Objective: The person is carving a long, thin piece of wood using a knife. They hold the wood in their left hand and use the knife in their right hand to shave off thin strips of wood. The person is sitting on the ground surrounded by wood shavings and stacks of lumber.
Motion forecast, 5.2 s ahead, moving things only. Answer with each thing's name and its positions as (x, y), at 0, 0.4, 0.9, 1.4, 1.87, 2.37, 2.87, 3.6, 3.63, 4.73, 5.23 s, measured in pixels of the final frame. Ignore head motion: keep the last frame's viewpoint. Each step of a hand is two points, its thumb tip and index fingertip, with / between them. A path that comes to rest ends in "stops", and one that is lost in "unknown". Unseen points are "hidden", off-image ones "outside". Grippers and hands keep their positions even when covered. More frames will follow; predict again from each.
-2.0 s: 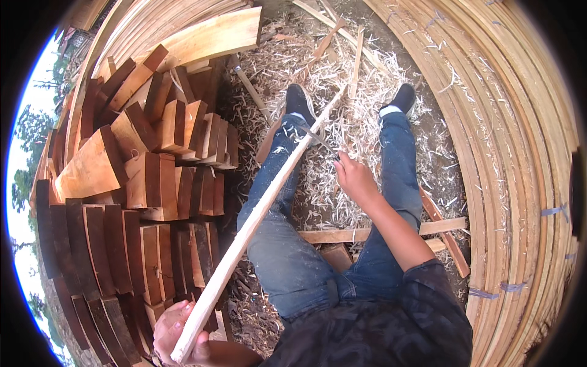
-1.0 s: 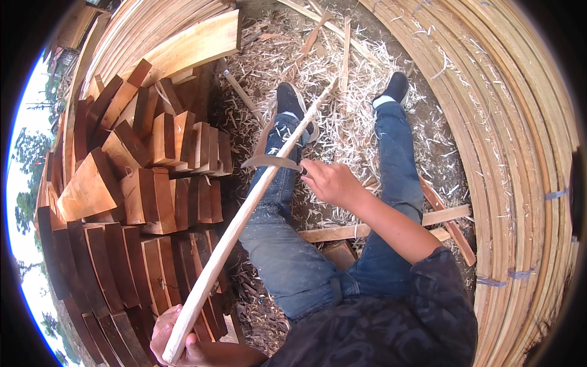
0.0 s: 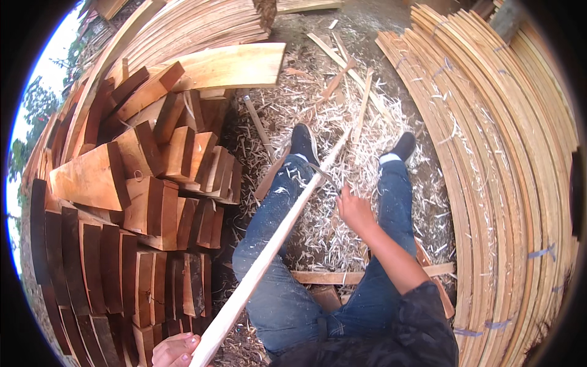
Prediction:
long tapered piece of pale wood: (278, 239) (270, 244) (252, 267) (214, 312) (222, 317) (228, 307) (233, 298) (238, 293) (239, 293) (242, 282) (235, 275)
curved-blade carving knife: (330, 181) (338, 177) (318, 202) (297, 266) (305, 238) (276, 254) (310, 216) (320, 218) (320, 215) (322, 208) (283, 230)
left hand: (209, 366)/(189, 349) (210, 366)/(184, 347) outside/(152, 362) outside outside outside outside outside outside outside outside/(116, 366)
right hand: (337, 198)/(345, 193) (344, 197)/(351, 194) (330, 222)/(337, 217) (313, 287)/(312, 286) (314, 253)/(318, 254) (295, 269)/(299, 269) (325, 232)/(333, 237) (317, 238)/(324, 241) (323, 234)/(329, 236) (324, 228)/(333, 230) (306, 241)/(315, 240)

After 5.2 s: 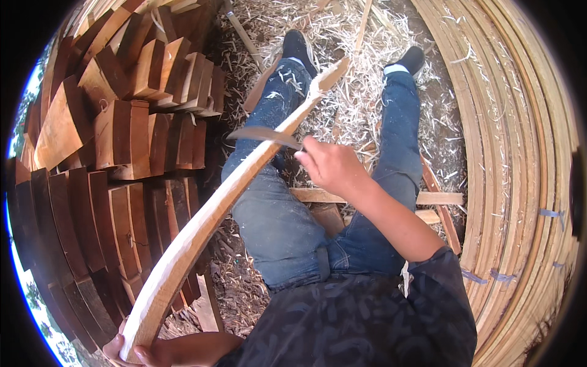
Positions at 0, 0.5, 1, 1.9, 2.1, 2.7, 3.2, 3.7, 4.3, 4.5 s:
long tapered piece of pale wood: (223, 197) (222, 187) (217, 185) (218, 189) (215, 194) (212, 181) (214, 184) (215, 189) (218, 208) (218, 217)
curved-blade carving knife: (278, 138) (332, 101) (318, 108) (334, 97) (317, 109) (324, 116) (327, 118) (338, 119) (312, 147) (280, 156)
left hand: (127, 349)/(107, 336) (115, 345)/(97, 330) (111, 343)/(97, 326) (114, 345)/(95, 327) (114, 349)/(97, 333) (102, 336)/(87, 317) (106, 333)/(91, 317) (109, 336)/(94, 319) (139, 333)/(111, 323) (142, 343)/(110, 333)
right hand: (305, 150)/(316, 149) (340, 113)/(346, 116) (328, 127)/(338, 129) (349, 118)/(353, 118) (335, 131)/(341, 136) (339, 135)/(346, 141) (330, 137)/(330, 153) (335, 133)/(332, 154) (317, 156)/(321, 172) (295, 172)/(308, 185)

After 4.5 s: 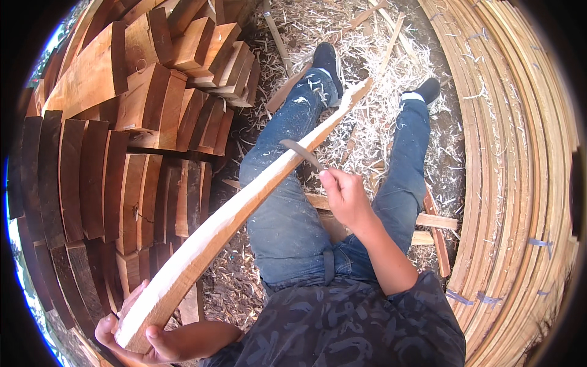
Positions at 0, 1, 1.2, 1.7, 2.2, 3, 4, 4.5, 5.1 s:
long tapered piece of pale wood: (244, 203) (255, 200) (265, 203) (252, 216) (245, 194) (268, 176) (261, 174) (253, 179) (244, 197)
curved-blade carving knife: (307, 156) (316, 135) (300, 140) (298, 143) (334, 132) (336, 130) (301, 143) (334, 117) (365, 136)
left hand: (140, 326)/(101, 311) (144, 317)/(125, 312) (153, 305)/(121, 295) (157, 305)/(122, 294) (128, 311)/(97, 296) (122, 328)/(90, 314) (117, 331)/(80, 308) (127, 306)/(84, 282) (134, 312)/(93, 296)
right hand: (321, 172)/(328, 188) (324, 159)/(334, 175) (316, 160)/(325, 176) (320, 151)/(331, 171) (338, 144)/(343, 165) (341, 143)/(348, 163) (320, 151)/(332, 173) (338, 132)/(347, 156) (369, 150)/(377, 162)

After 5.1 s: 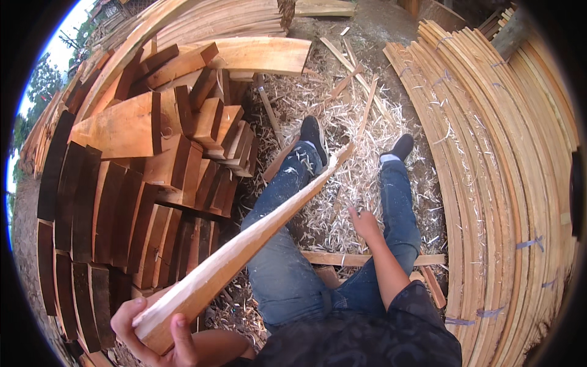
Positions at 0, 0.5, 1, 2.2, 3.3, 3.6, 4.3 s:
long tapered piece of pale wood: (256, 235) (252, 233) (270, 268) (280, 239) (286, 225) (293, 221) (281, 214)
curved-blade carving knife: (347, 197) (338, 193) (354, 221) (310, 225) (337, 182) (348, 172) (315, 194)
left hand: (168, 311)/(132, 294) (169, 318)/(110, 299) (224, 361)/(207, 358) (237, 338)/(223, 328) (223, 324)/(225, 321) (226, 326)/(224, 326) (209, 327)/(200, 314)
right hand: (351, 209)/(359, 218) (340, 205)/(344, 211) (352, 238)/(352, 240) (329, 230)/(333, 227) (344, 202)/(350, 204) (352, 191)/(357, 193) (327, 205)/(331, 207)

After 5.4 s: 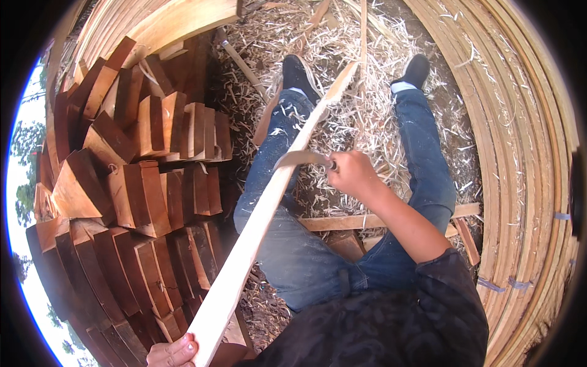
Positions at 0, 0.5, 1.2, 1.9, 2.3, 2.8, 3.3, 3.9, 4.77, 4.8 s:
long tapered piece of pale wood: (263, 209) (265, 204) (256, 193) (259, 188) (248, 211) (217, 288) (250, 312) (251, 292) (258, 268) (259, 267)
curved-blade carving knife: (310, 158) (340, 111) (330, 111) (332, 105) (347, 113) (367, 197) (302, 259) (325, 188) (313, 193) (303, 203)
left hand: outside/(191, 360) outside/(187, 359) (179, 350)/(164, 345) (149, 335)/(162, 348) (192, 360)/(163, 341) (195, 343)/(179, 336) (246, 361)/(227, 356) (243, 351)/(224, 343) (240, 343)/(222, 335) (239, 343)/(222, 335)
right hand: (335, 161)/(335, 157) (348, 134)/(353, 134) (335, 130)/(351, 138) (344, 127)/(348, 134) (354, 142)/(359, 148) (362, 211)/(368, 209) (320, 268)/(326, 261) (335, 207)/(342, 209) (324, 214)/(338, 215) (319, 223)/(333, 222)

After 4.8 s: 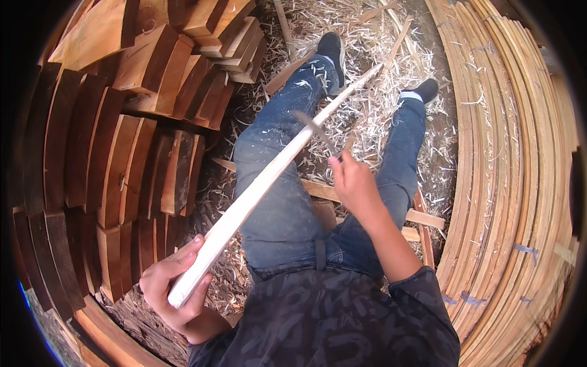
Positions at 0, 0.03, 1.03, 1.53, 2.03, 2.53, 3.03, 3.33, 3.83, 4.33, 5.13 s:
long tapered piece of pale wood: (266, 178) (267, 177) (279, 162) (275, 153) (269, 144) (264, 140) (268, 138) (266, 139) (263, 129) (263, 126) (267, 124)
curved-blade carving knife: (325, 139) (314, 142) (342, 117) (327, 131) (333, 115) (296, 129) (339, 106) (356, 103) (332, 100) (318, 109) (339, 98)
left hand: (209, 277)/(190, 259) (208, 277)/(189, 259) (203, 276)/(180, 256) (189, 280)/(163, 259) (168, 272)/(145, 251) (160, 272)/(137, 253) (162, 267)/(136, 245) (165, 273)/(138, 249) (151, 259)/(125, 230) (146, 262)/(122, 233) (144, 251)/(121, 226)
right hand: (330, 159)/(339, 168) (325, 165)/(334, 172) (341, 138)/(348, 145) (339, 149)/(342, 153) (336, 134)/(344, 140) (318, 148)/(328, 149) (337, 129)/(345, 133) (351, 123)/(358, 129) (333, 126)/(341, 132) (332, 128)/(338, 133) (339, 119)/(346, 124)

